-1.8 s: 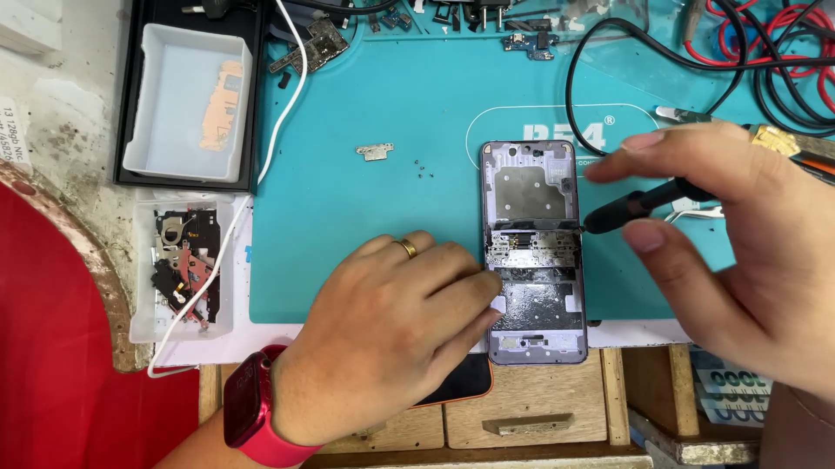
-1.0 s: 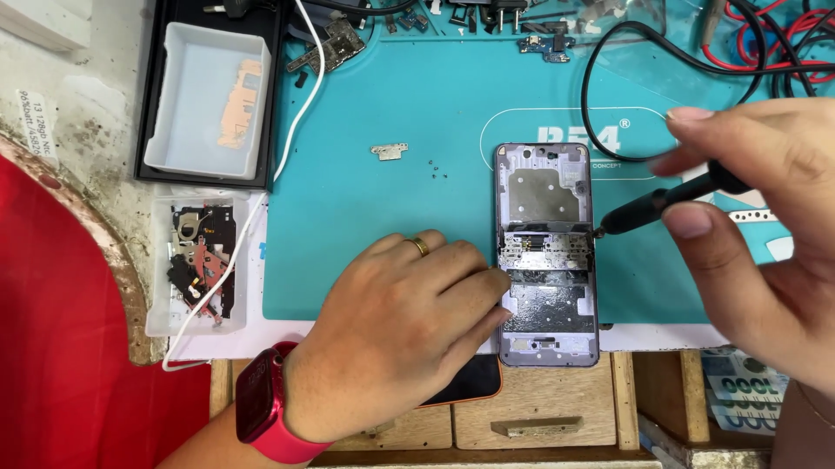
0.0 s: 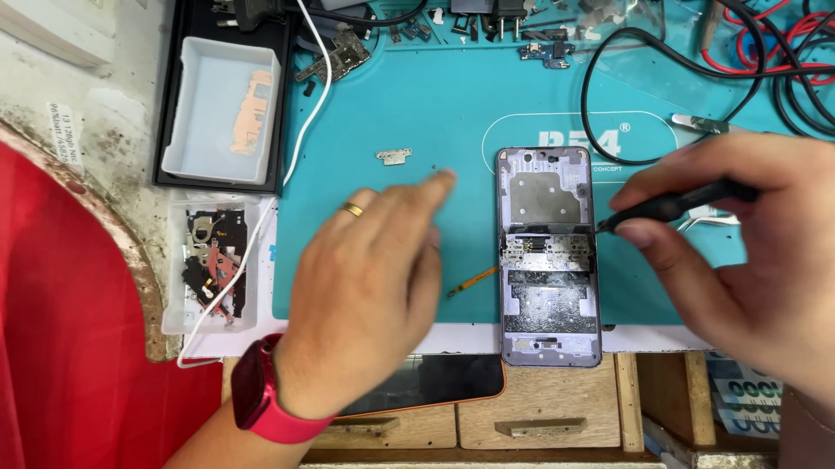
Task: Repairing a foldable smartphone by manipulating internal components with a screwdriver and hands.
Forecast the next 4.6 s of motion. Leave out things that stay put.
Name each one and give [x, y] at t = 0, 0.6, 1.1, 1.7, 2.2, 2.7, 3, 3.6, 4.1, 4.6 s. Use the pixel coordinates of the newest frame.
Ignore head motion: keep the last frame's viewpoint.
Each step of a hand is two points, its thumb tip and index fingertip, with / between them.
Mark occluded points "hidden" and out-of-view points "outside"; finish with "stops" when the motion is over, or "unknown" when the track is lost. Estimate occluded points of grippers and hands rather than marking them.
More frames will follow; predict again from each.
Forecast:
black precision screwdriver: [673, 206] [582, 212] [539, 240] [580, 247] [588, 247] [586, 246] [640, 214] [602, 230] [577, 226] [561, 217]
left hand: [421, 233]/[442, 176] [402, 220]/[427, 176] [432, 224]/[434, 202] [463, 241]/[450, 252] [460, 242]/[456, 249] [469, 246]/[455, 254] [435, 221]/[437, 159] [373, 202]/[379, 149] [391, 210]/[397, 162] [399, 215]/[407, 168]
right hand: [626, 216]/[622, 198] [619, 242]/[619, 242] [585, 264]/[580, 271] [627, 262]/[640, 253] [640, 260]/[655, 250] [632, 258]/[645, 245] [674, 217]/[694, 170] [633, 237]/[640, 171] [608, 228]/[584, 170] [575, 228]/[549, 152]

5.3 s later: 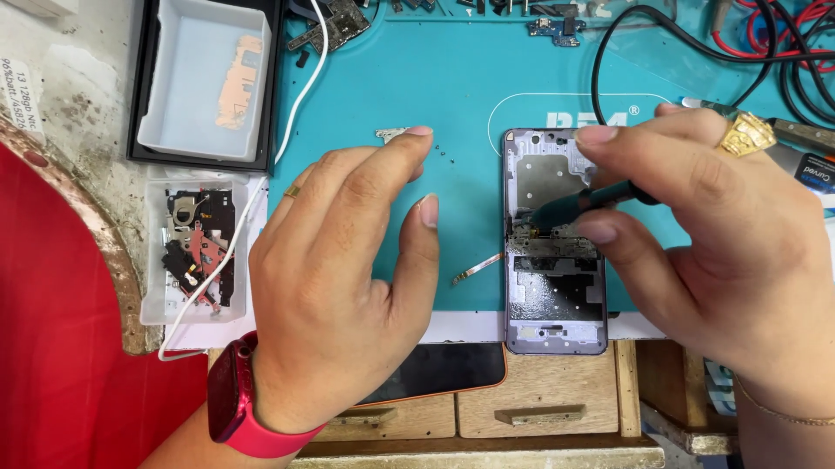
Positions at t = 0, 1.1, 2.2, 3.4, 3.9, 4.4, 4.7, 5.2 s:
black precision screwdriver: [592, 201] [722, 173] [702, 162] [550, 318] [572, 257] [562, 257] [569, 264] [590, 284]
small silver metal bracket: [390, 134] [390, 134] [390, 134] [518, 242] [534, 231] stops
left hand: [411, 194]/[423, 143] [514, 284]/[525, 237] [369, 160]/[372, 124] [504, 264]/[527, 226] [439, 239]/[478, 216] [459, 256]/[505, 232] [460, 270]/[517, 232] [464, 274]/[520, 228]
right hand: [586, 212]/[598, 141] [712, 184]/[751, 100] [734, 152]/[681, 140] [577, 293]/[531, 281] [589, 249]/[560, 240] [578, 250]/[558, 227] [593, 259]/[551, 232] [624, 271]/[558, 236]

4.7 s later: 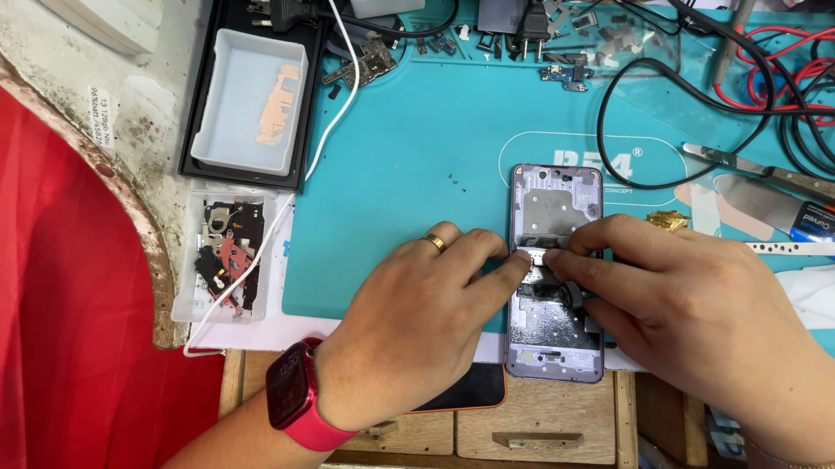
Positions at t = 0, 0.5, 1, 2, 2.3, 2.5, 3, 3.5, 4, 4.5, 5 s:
black precision screwdriver: [570, 292] [589, 312] [737, 247] [588, 282] [590, 273] [605, 264] [527, 209] [627, 242] [628, 265] [641, 269] [634, 272]
left hand: [466, 290]/[521, 259] [470, 295]/[525, 255] [426, 248]/[472, 205] [532, 301]/[488, 308] [511, 278]/[481, 295] [516, 299]/[498, 233] [389, 244]/[404, 176] [500, 276]/[494, 237] [507, 270]/[489, 273] [511, 273]/[475, 282] [515, 275]/[477, 284]
right hand: [594, 289]/[554, 260] [622, 302]/[560, 264] [767, 260]/[692, 152] [706, 228]/[705, 197] [631, 282]/[620, 234] [646, 276]/[650, 257] [557, 226]/[550, 224] [678, 251]/[685, 218] [678, 275]/[680, 237] [695, 280]/[700, 246] [682, 284]/[692, 249]

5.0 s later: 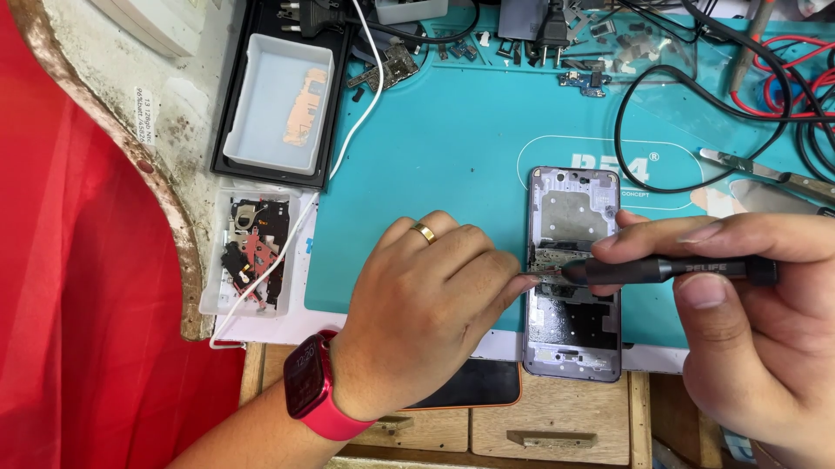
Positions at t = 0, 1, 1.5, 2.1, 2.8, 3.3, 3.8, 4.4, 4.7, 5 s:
black precision screwdriver: [655, 270] [696, 254] [678, 261] [682, 268] [681, 268] [719, 261] [654, 314] [647, 311] [709, 272] [688, 248]
left hand: [537, 273]/[499, 281] [528, 267]/[503, 266] [505, 242]/[479, 252] [525, 300]/[523, 320] [529, 306]/[524, 321] [537, 304]/[530, 313] [546, 305]/[513, 306] [541, 296]/[510, 303] [538, 295]/[532, 263] [536, 310]/[543, 270]
right hand: [702, 282]/[712, 248] [716, 253]/[716, 203] [692, 271]/[672, 215] [663, 292]/[702, 238] [645, 291]/[675, 250] [682, 288]/[753, 228] [647, 347]/[725, 311] [639, 337]/[709, 311] [686, 292]/[763, 220] [665, 258]/[721, 200]

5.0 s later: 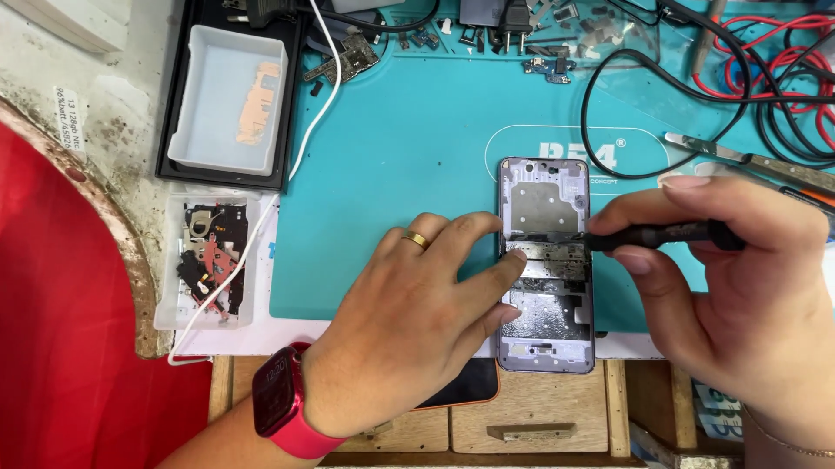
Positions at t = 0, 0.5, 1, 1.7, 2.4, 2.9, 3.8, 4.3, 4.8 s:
black precision screwdriver: [655, 236] [644, 238] [626, 241] [628, 236] [630, 236] [660, 231] [509, 209] [567, 237] [568, 241]
tiny dark screw: [440, 163] [440, 163] [440, 163] [440, 163] [440, 163] [440, 163] [456, 208] [465, 233] [467, 238]
left hand: [510, 305]/[515, 264] [517, 312]/[518, 261] [516, 314]/[520, 259] [515, 310]/[521, 260] [516, 312]/[522, 261] [464, 238]/[472, 208] [404, 209]/[408, 202] [456, 236]/[449, 249] [460, 239]/[453, 249]
right hand: [634, 247]/[685, 186] [628, 253]/[660, 196] [603, 261]/[623, 193] [629, 260]/[637, 188] [610, 262]/[636, 193] [628, 245]/[660, 187] [549, 230]/[545, 244] [617, 254]/[624, 254] [617, 251]/[626, 254]

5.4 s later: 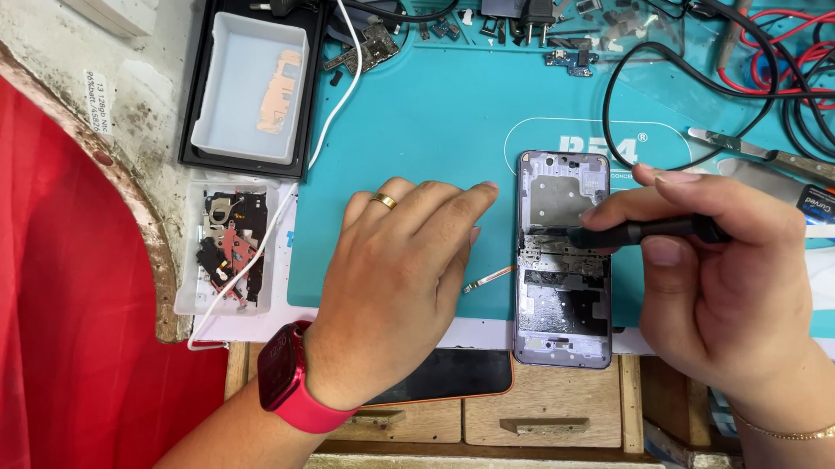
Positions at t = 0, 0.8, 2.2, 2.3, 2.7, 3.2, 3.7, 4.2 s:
black precision screwdriver: [634, 233] [643, 247] [632, 238] [626, 237] [604, 237] [606, 223] [603, 225] hidden
left hand: [461, 227]/[491, 192] [514, 266]/[508, 276] [499, 254]/[509, 245] [494, 251]/[507, 242] [496, 265]/[523, 246] [496, 270]/[527, 245] [499, 273]/[530, 245] [507, 283]/[536, 252]
right hand: [661, 239]/[675, 185] [678, 253]/[699, 195] [664, 242]/[678, 188] [654, 239]/[655, 181] [626, 253]/[622, 193] [591, 255]/[625, 182] [576, 257]/[613, 198] [558, 251]/[596, 223]

